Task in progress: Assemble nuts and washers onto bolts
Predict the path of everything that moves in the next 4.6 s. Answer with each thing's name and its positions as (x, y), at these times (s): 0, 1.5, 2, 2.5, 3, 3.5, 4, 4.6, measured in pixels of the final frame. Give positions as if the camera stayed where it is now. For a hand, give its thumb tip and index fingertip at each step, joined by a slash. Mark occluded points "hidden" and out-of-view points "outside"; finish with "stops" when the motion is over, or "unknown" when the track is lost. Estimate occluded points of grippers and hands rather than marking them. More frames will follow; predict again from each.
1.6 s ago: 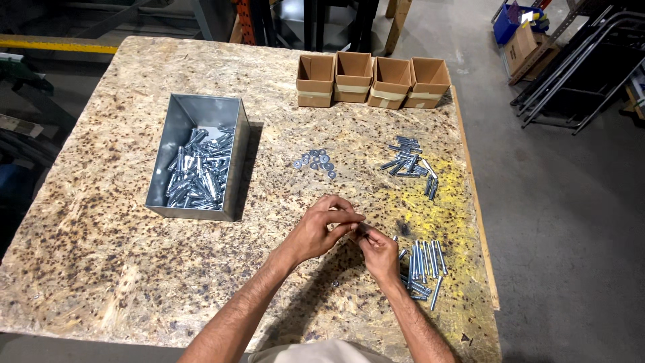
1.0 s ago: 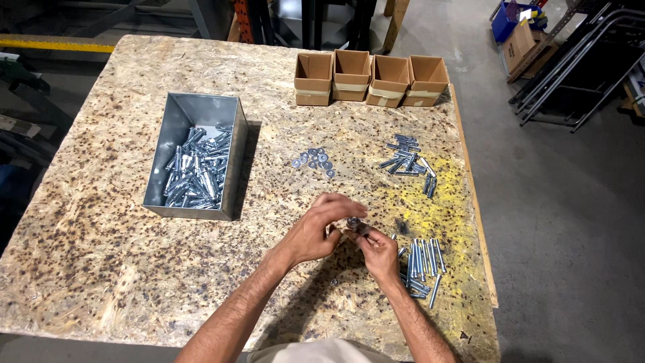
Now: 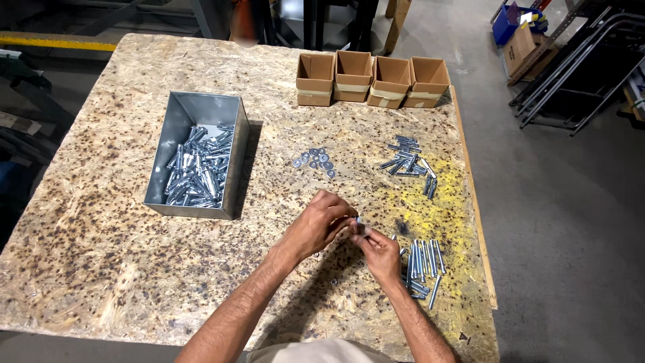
sleeve anchor bolt with nut and washer: (359, 225) (349, 214) (353, 219) (359, 217) (355, 220) (355, 214) stops
left hand: (353, 223)/(350, 219) (338, 201)/(340, 200) (342, 204)/(344, 203) (345, 207)/(347, 205) (352, 224)/(353, 212) (341, 214)/(338, 201) (338, 206)/(339, 200) (334, 205)/(334, 201)
right hand: (360, 240)/(361, 228) (361, 223)/(349, 220) (368, 223)/(359, 217) (359, 226)/(357, 214) (361, 231)/(355, 222) (364, 229)/(370, 208) (369, 229)/(374, 216) (374, 225)/(384, 218)

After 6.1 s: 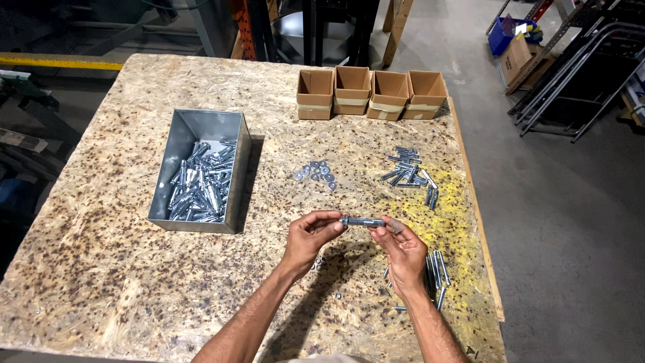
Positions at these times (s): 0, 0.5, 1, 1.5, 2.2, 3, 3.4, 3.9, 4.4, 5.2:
sleeve anchor bolt with nut and washer: (363, 222) (361, 223) (358, 228) (356, 232) (340, 231) (348, 232) (351, 231) (345, 233) (259, 198) (211, 187)
left hand: (343, 226)/(337, 212) (346, 231)/(340, 211) (344, 234)/(339, 220) (340, 233)/(336, 223) (322, 230)/(322, 224) (326, 227)/(327, 221) (332, 231)/(330, 220) (334, 241)/(331, 220) (270, 202)/(269, 191) (221, 184)/(214, 181)
right hand: (380, 230)/(385, 216) (379, 231)/(384, 218) (380, 235)/(382, 224) (372, 243)/(374, 230) (356, 248)/(361, 228) (366, 246)/(379, 234) (363, 243)/(369, 229) (360, 242)/(369, 225) (352, 243)/(355, 225) (365, 248)/(365, 236)

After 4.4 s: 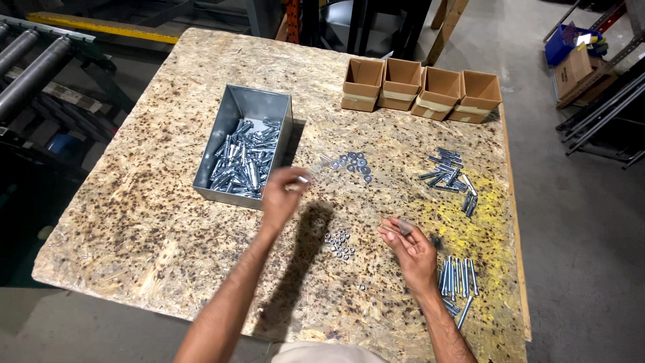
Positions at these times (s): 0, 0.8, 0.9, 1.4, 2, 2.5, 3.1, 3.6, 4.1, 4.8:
sleeve anchor bolt with nut and washer: (301, 179) (253, 164) (250, 163) hidden hidden hidden hidden hidden hidden hidden
metal anchor sleeve: hidden hidden hidden hidden hidden hidden (457, 178) (402, 222) (400, 234) (404, 239)
left hand: (312, 185)/(312, 174) (264, 162)/(256, 159) (259, 160)/(257, 154) (359, 245)/(363, 243) (392, 285)/(396, 287) (396, 275)/(400, 279) (390, 269)/(398, 270) (406, 234)/(399, 220) (388, 241)/(392, 230) (393, 247)/(400, 235)
right hand: (390, 237)/(394, 219) (399, 245)/(399, 233) (399, 245)/(399, 233) (389, 269)/(384, 259) (439, 261)/(437, 253) (456, 198)/(460, 187) (444, 186)/(457, 165) (392, 237)/(414, 209) (432, 246)/(430, 226) (418, 239)/(416, 224)

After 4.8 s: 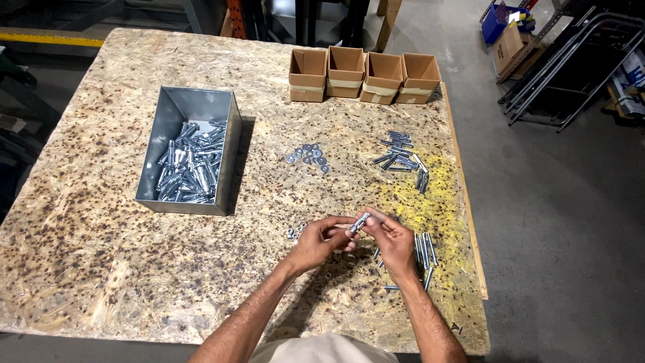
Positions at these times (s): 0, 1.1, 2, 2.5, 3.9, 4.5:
metal anchor sleeve: (359, 224) (363, 220) (418, 224) (409, 226) (350, 235) (349, 235)
long threaded steel bolt: (377, 252) (377, 252) (377, 252) (380, 241) (332, 215) (340, 220)
left hand: (348, 234)/(355, 221) (357, 233)/(347, 217) (369, 257)/(376, 243) (365, 251)/(365, 245) (336, 226)/(327, 196) (343, 230)/(341, 202)
right hand: (372, 222)/(370, 208) (366, 223)/(364, 209) (417, 231)/(419, 216) (405, 233)/(408, 216) (355, 247)/(355, 233) (353, 245)/(354, 230)

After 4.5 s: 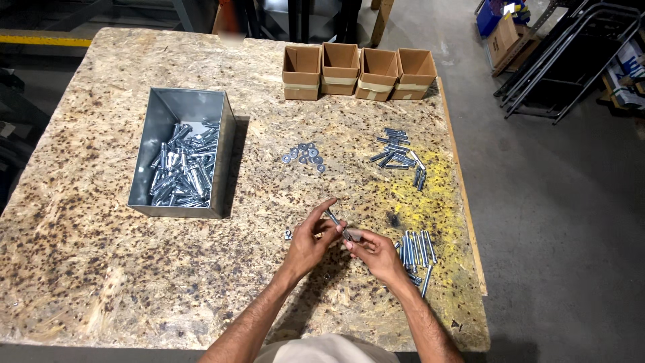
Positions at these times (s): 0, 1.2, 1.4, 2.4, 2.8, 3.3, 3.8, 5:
metal anchor sleeve: (345, 234) (355, 229) (353, 228) (357, 231) (357, 228) (348, 235) (345, 240) (350, 225)
long threaded steel bolt: (335, 220) (357, 226) (355, 224) (358, 228) (358, 225) (349, 231) (344, 237) (350, 221)
left hand: (338, 230)/(335, 201) (345, 249)/(343, 236) (344, 250)/(341, 239) (328, 267)/(332, 258) (333, 289)/(337, 273) (332, 240)/(333, 230) (339, 228)/(338, 224) (312, 159)/(315, 163)

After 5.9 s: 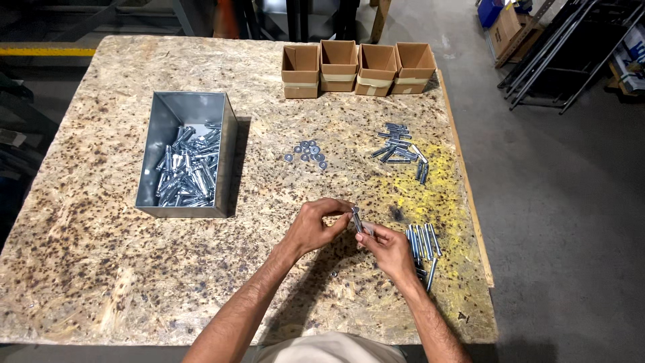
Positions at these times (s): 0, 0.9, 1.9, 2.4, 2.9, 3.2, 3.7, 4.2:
metal anchor sleeve: (358, 222) (359, 214) (373, 219) (376, 221) (368, 226) (363, 227) stops
long threaded steel bolt: (357, 218) (356, 207) (369, 215) (372, 216) (364, 222) (359, 224) stops
flat steel washer: (354, 209) (350, 196) (363, 207) (366, 209) (357, 216) (353, 221) (351, 222) (347, 218)
small hex nut: (335, 274) (335, 274) (333, 269) (333, 266) (334, 220) (347, 218) stops
left hand: (347, 217)/(351, 213) (354, 209)/(344, 176) (350, 220)/(348, 203) (335, 288)/(338, 279) (337, 229)/(332, 226) (347, 221)/(347, 215) (342, 225)/(351, 217) (343, 225)/(357, 210)
right hand: (360, 238)/(364, 222) (359, 227)/(369, 203) (364, 224)/(369, 211) (365, 226)/(368, 213) (365, 234)/(369, 222) (361, 233)/(363, 221) stops

